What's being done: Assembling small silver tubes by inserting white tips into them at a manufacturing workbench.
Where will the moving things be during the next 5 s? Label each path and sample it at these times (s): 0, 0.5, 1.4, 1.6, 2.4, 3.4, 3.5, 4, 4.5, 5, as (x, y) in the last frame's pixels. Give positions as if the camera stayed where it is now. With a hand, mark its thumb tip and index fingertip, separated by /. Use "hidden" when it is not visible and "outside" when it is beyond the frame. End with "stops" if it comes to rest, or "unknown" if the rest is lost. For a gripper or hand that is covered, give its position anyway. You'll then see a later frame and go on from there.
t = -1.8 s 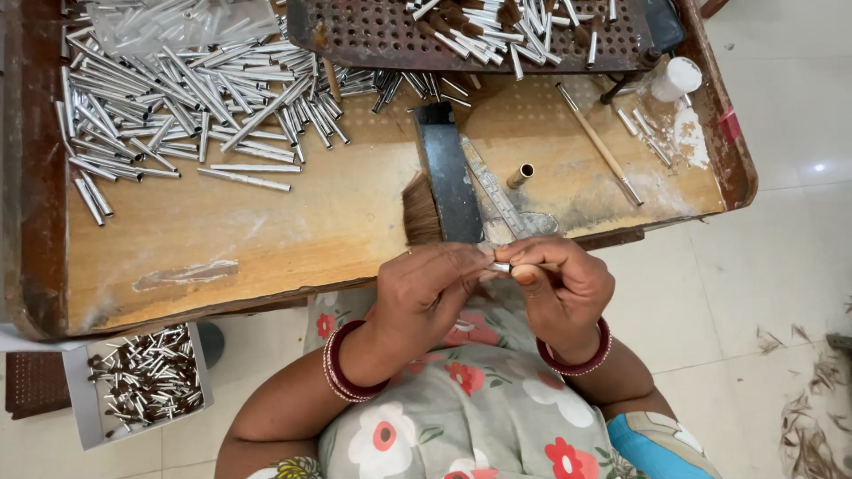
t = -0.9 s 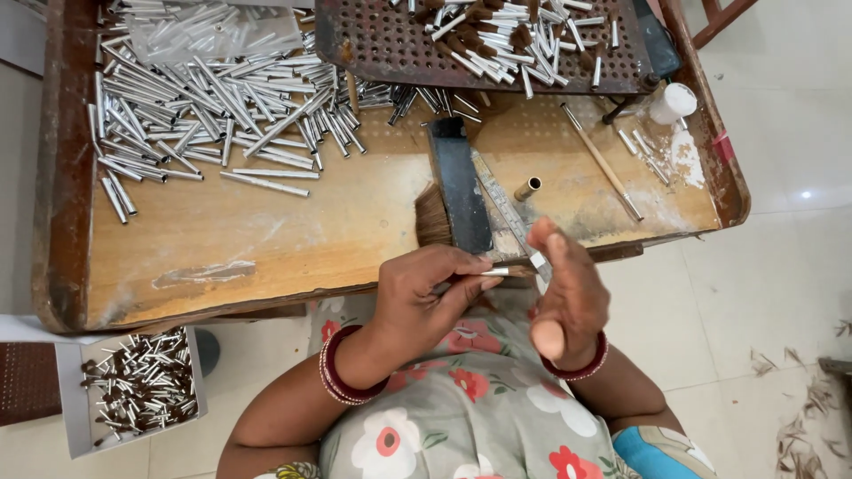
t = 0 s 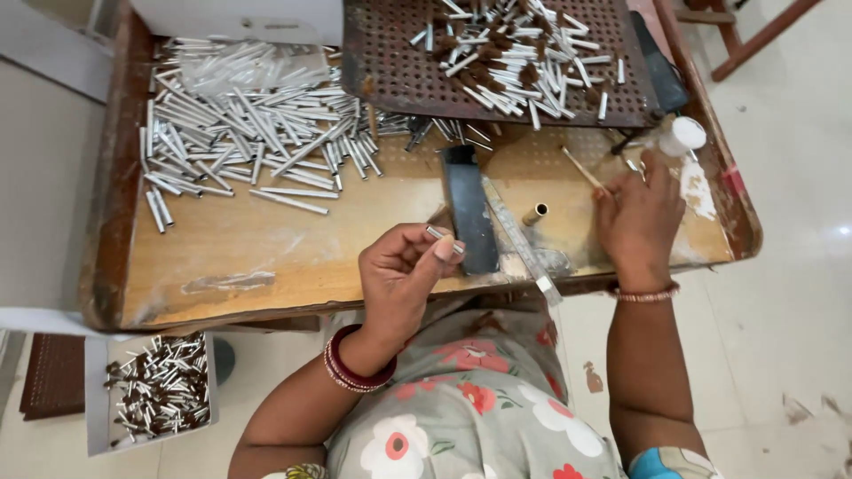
wooden rod with metal tips: (594, 182) (512, 272) (616, 193) stops
small silver tube: (445, 239) (444, 238) (504, 290) (502, 294) (518, 301) (559, 312) (552, 313) hidden hidden hidden
left hand: (442, 246)/(444, 239) (441, 244)/(442, 238) (486, 285)/(488, 267) (478, 277)/(485, 274) (511, 307)/(505, 302) (533, 319)/(532, 308) (540, 316)/(540, 310) (421, 220)/(419, 203) (488, 281)/(439, 193) (421, 279)/(413, 251)
right hand: (602, 188)/(613, 182) (523, 279)/(534, 271) (506, 301)/(511, 282) (507, 306)/(513, 291) (510, 324)/(524, 307) (566, 322)/(573, 316) (543, 332)/(562, 329) (547, 145)/(555, 148) (489, 258)/(492, 248) (444, 268)/(444, 263)

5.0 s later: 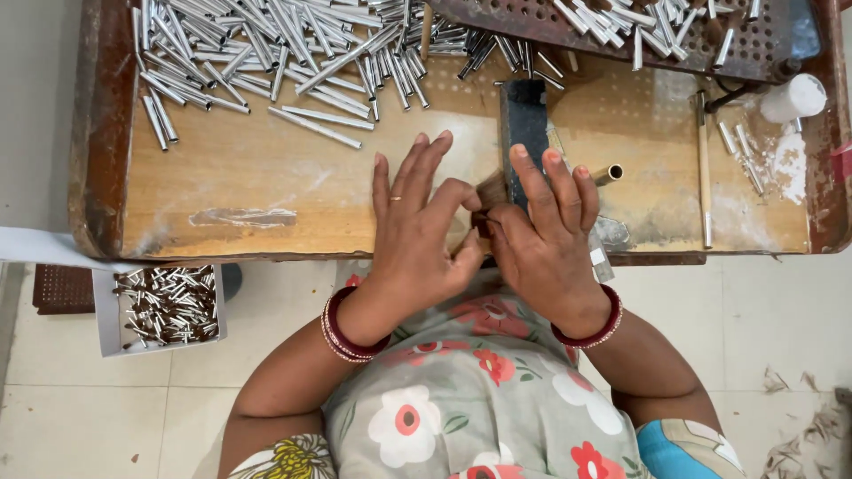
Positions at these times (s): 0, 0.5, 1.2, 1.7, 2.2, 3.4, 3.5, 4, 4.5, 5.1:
small brass cylinder: (607, 176) (607, 176) (607, 176) (616, 180) (627, 185) (624, 177) (627, 177) (622, 186) (634, 178) (634, 178)
tuft of brown bristles: (481, 224) (533, 213) (606, 238) (629, 181) (641, 177) hidden hidden hidden (619, 239) (597, 243)
left hand: (467, 232)/(466, 198) (485, 229)/(484, 218) (555, 230)/(548, 238) (598, 188)/(653, 122) (606, 201)/(658, 105) (472, 169)/(452, 139) (474, 169)/(454, 138) (477, 177)/(459, 151) (600, 237)/(601, 231) (586, 236)/(576, 249)
right hand: (492, 223)/(493, 217) (546, 217)/(552, 209) (608, 244)/(610, 237) (643, 173)/(640, 177) (598, 240)/(660, 159) (595, 188)/(619, 186) (597, 181)/(625, 179) (627, 171)/(639, 171) (650, 242)/(637, 237) (588, 242)/(602, 238)

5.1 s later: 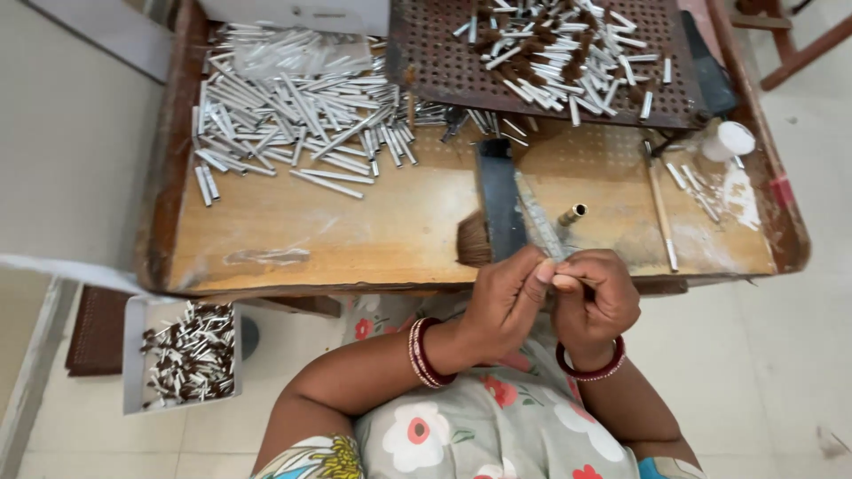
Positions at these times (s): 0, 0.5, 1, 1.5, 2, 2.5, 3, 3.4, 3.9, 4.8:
wooden rod with metal tips: (660, 208) (660, 208) (660, 208) (660, 208) (660, 208) (660, 208) (660, 208) (660, 208) (660, 208) (542, 263)
small silver tube: hidden hidden (505, 226) (547, 280) (544, 283) (528, 279) (530, 281) (570, 265) (478, 221) (480, 230)
tuft of brown bristles: (555, 270) (596, 264) (568, 263) (561, 284) (556, 285) (552, 281) (551, 283) hidden hidden (462, 217)
left hand: (541, 262)/(538, 276) (363, 148)/(365, 140) (492, 236)/(499, 217) (525, 282)/(537, 267) (526, 282)/(536, 269) (520, 281)/(524, 267) (522, 290)/(527, 271) (425, 198)/(424, 182) (481, 235)/(488, 224) (479, 235)/(481, 232)
right hand: (550, 270)/(562, 267) (613, 263)/(616, 256) (589, 271)/(588, 263) (577, 281)/(570, 275) (554, 288)/(566, 275) (566, 293)/(572, 270) (556, 354)/(556, 261) (588, 280)/(590, 266) (634, 191)/(662, 183) (557, 271)/(570, 265)

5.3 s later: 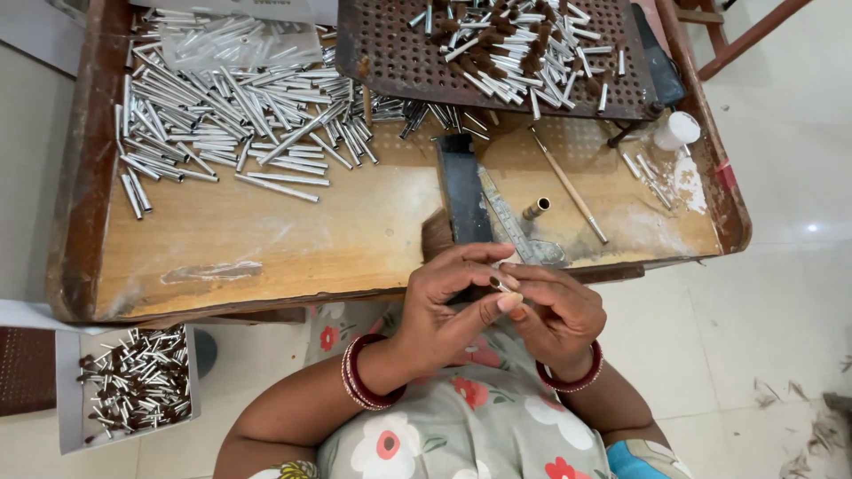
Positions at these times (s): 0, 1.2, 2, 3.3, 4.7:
small silver tube: (506, 287) (510, 295) (556, 307) hidden hidden
tuft of brown bristles: (495, 281) (499, 280) (548, 292) hidden hidden
left hand: (508, 296)/(508, 282) (512, 307)/(512, 307) (509, 338)/(498, 318) (435, 273)/(433, 219) (444, 253)/(434, 227)
right hand: (506, 303)/(512, 283) (511, 334)/(518, 324) (568, 315)/(563, 305) (496, 210)/(501, 184) (493, 243)/(500, 236)

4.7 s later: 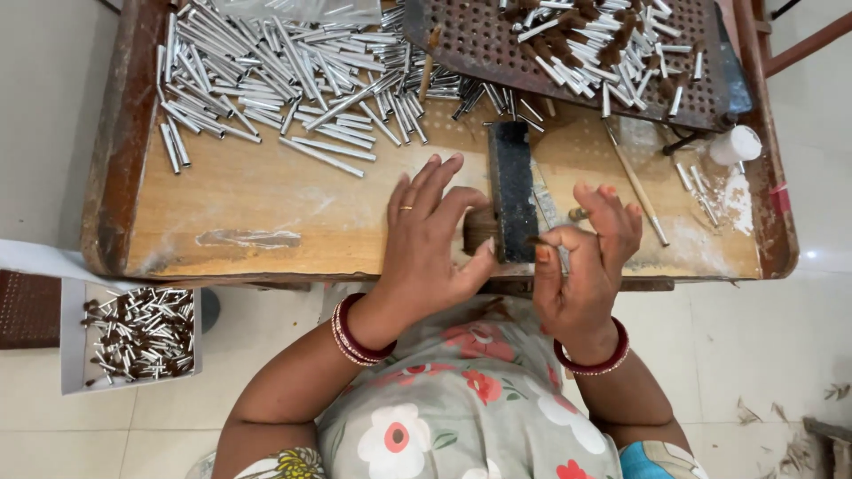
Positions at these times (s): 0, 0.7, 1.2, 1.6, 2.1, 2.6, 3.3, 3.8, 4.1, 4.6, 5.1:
small brass cylinder: (579, 213) (579, 213) (586, 215) (591, 217) (598, 219) (595, 222) (594, 225) (601, 216) stops
tuft of brown bristles: (530, 243) (596, 271) (598, 226) (602, 224) hidden hidden hidden (588, 273) (581, 280) (593, 267) (609, 262)
left hand: (488, 244)/(483, 215) (544, 256)/(533, 265) (573, 232)/(615, 174) (574, 245)/(617, 173) (475, 217)/(462, 224) (471, 208)/(460, 206) (511, 225)/(499, 213) (579, 270)/(573, 271) (569, 271)/(559, 279) (479, 197)/(479, 181) (356, 106)/(356, 100)
right hand: (542, 241)/(547, 234) (596, 274)/(597, 267) (611, 223)/(607, 224) (592, 240)/(615, 202) (585, 222)/(598, 210) (575, 227)/(596, 224) (604, 211)/(610, 212) (613, 276)/(604, 267) (576, 297)/(582, 262) (603, 272)/(603, 263) (624, 265)/(626, 253)

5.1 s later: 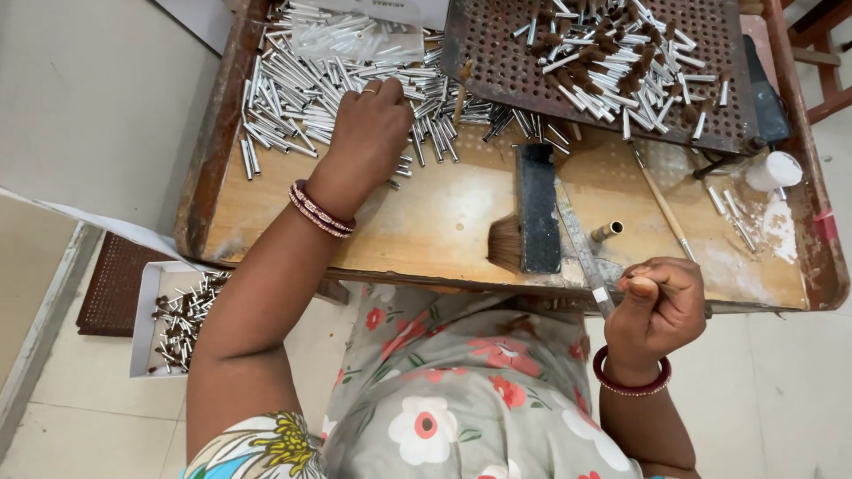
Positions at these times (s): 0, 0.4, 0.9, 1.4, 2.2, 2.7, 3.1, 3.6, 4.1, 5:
wooden rod with metal tips: (664, 209) (664, 209) (664, 209) (664, 209) (664, 209) (664, 209) (663, 209) (586, 289) (643, 237) (655, 223)
small silver tube: hidden (589, 275) (583, 290) (576, 295) (570, 298) (560, 296) (513, 245) (509, 242) (527, 261) (567, 319)
tuft of brown bristles: (626, 281) (611, 285) (598, 297) (590, 300) (595, 304) hidden hidden hidden hidden hidden
left hand: (399, 136)/(400, 131) (567, 278)/(594, 266) (562, 287)/(568, 273) (558, 291)/(567, 279) (558, 300)/(558, 287) (558, 310)/(562, 291) (514, 255)/(515, 244) (507, 246)/(511, 240) (530, 270)/(530, 258) (549, 289)/(556, 297)
right hand: (639, 282)/(644, 274) (628, 289)/(627, 279) (623, 297)/(608, 287) (591, 299)/(599, 293) (580, 329)/(607, 281) (587, 320)/(590, 298) (667, 219)/(683, 215) (600, 300)/(612, 298) (642, 259)/(660, 245) (571, 333)/(581, 321)

